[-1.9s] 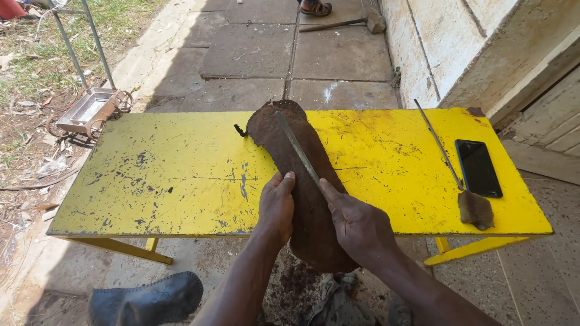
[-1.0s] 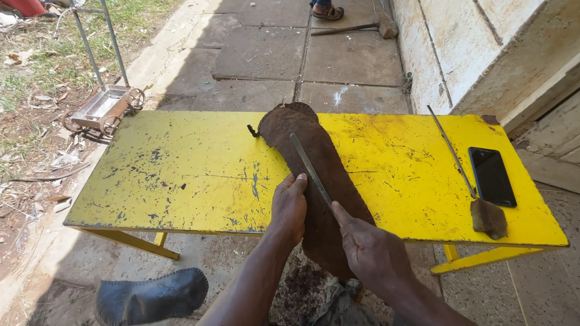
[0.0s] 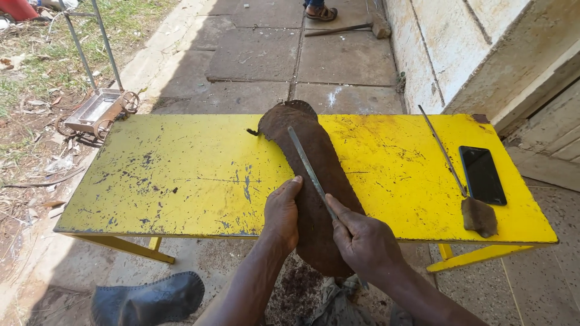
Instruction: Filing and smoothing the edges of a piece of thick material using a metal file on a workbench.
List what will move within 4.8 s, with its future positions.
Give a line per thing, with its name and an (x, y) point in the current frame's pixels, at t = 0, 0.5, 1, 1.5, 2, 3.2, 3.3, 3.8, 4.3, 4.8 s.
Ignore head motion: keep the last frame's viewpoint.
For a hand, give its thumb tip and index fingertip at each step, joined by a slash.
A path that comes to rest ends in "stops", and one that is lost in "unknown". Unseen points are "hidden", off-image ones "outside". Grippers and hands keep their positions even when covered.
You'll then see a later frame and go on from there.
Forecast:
thin flat metal file blade: (314, 177) (317, 169) (311, 184) (319, 175) (333, 182) (316, 175) (306, 184) (312, 169) (331, 169) (314, 173)
left hand: (300, 177)/(310, 182) (306, 177)/(316, 182) (300, 178)/(310, 186) (302, 177)/(312, 184) (283, 169)/(292, 179) (293, 170)/(302, 186) (290, 170)/(304, 183) (290, 170)/(299, 184) (295, 167)/(315, 169) (292, 170)/(310, 187)
right hand: (334, 227)/(331, 193) (331, 216)/(329, 184) (332, 240)/(327, 203) (333, 223)/(332, 188) (344, 226)/(343, 192) (330, 226)/(331, 192) (328, 238)/(323, 205) (328, 219)/(327, 186) (344, 209)/(342, 180) (332, 219)/(329, 190)

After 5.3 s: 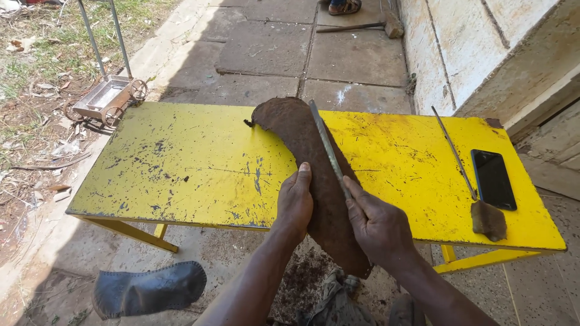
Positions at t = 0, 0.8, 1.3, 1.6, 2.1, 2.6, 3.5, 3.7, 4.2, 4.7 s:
brown leather piece: (323, 177) (321, 174) (329, 173) (328, 175) (348, 195) (337, 196) (335, 213) (333, 208) (331, 211) (325, 211)
thin flat metal file blade: (333, 159) (327, 164) (363, 151) (369, 150) (379, 155) (341, 174) (347, 185) (358, 186) (374, 185) (345, 195)
left hand: (305, 163)/(325, 179) (304, 162)/(314, 185) (303, 161)/(314, 174) (301, 160)/(300, 165) (332, 212)/(331, 217) (321, 180)/(304, 163) (338, 193)/(324, 166) (332, 197)/(326, 168) (340, 194)/(327, 175) (334, 196)/(327, 166)
right hand: (346, 205)/(346, 177) (342, 209)/(348, 180) (377, 180)/(374, 169) (388, 182)/(382, 179) (395, 183)/(392, 182) (361, 202)/(351, 185) (353, 208)/(353, 179) (363, 207)/(362, 176) (387, 212)/(379, 182) (352, 238)/(350, 205)

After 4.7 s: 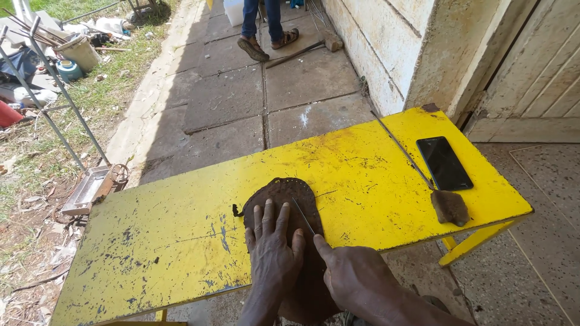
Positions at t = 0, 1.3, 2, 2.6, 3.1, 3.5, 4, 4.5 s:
brown leather piece: (297, 249) (296, 248) (293, 248) (291, 249) (280, 253) (282, 257) (315, 248) (332, 227)
thin flat metal file blade: (310, 227) (336, 241) (330, 240) (330, 242) (336, 229) (339, 203) (351, 188) (385, 170)
left hand: (301, 231)/(287, 204) (309, 233)/(297, 216) (308, 230)/(287, 207) (309, 231)/(285, 207) (306, 250)/(295, 238) (317, 253)/(297, 220) (302, 227)/(273, 199) (278, 212)/(265, 198)
right hand: (327, 269)/(318, 235) (362, 273)/(342, 241) (344, 257)/(331, 237) (355, 260)/(333, 244) (347, 238)/(336, 222) (338, 216)/(333, 212) (341, 197)/(343, 215) (361, 173)/(364, 180)

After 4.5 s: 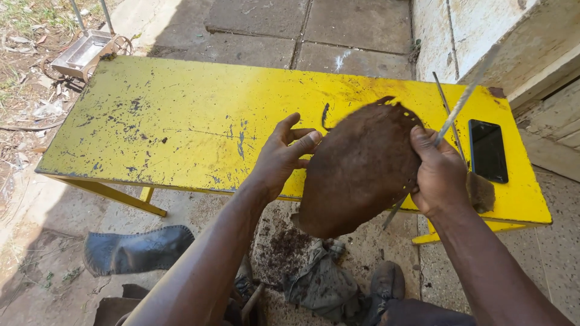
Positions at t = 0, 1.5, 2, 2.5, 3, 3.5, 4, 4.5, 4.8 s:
brown leather piece: (358, 168) (353, 153) (355, 158) (333, 161) (334, 159) (338, 151) (331, 152) (310, 205) (310, 225)
thin flat metal file blade: (444, 129) (411, 132) (414, 136) (374, 136) (349, 143) (343, 155) (340, 151) (345, 195) (337, 222)
left hand: (319, 131)/(299, 116) (327, 151)/(328, 154) (333, 158)/(332, 160) (346, 158)/(339, 153) (342, 156)/(331, 148) (337, 165)/(321, 167) (333, 160)/(317, 161) (311, 206)/(310, 202) (303, 232)/(314, 219)
right hand: (416, 125)/(414, 134) (387, 137)/(388, 139) (388, 146)/(389, 141) (378, 159)/(380, 142) (363, 155)/(355, 142) (356, 168)/(353, 162) (358, 156)/(353, 152) (365, 227)/(360, 213) (360, 255)/(355, 234)

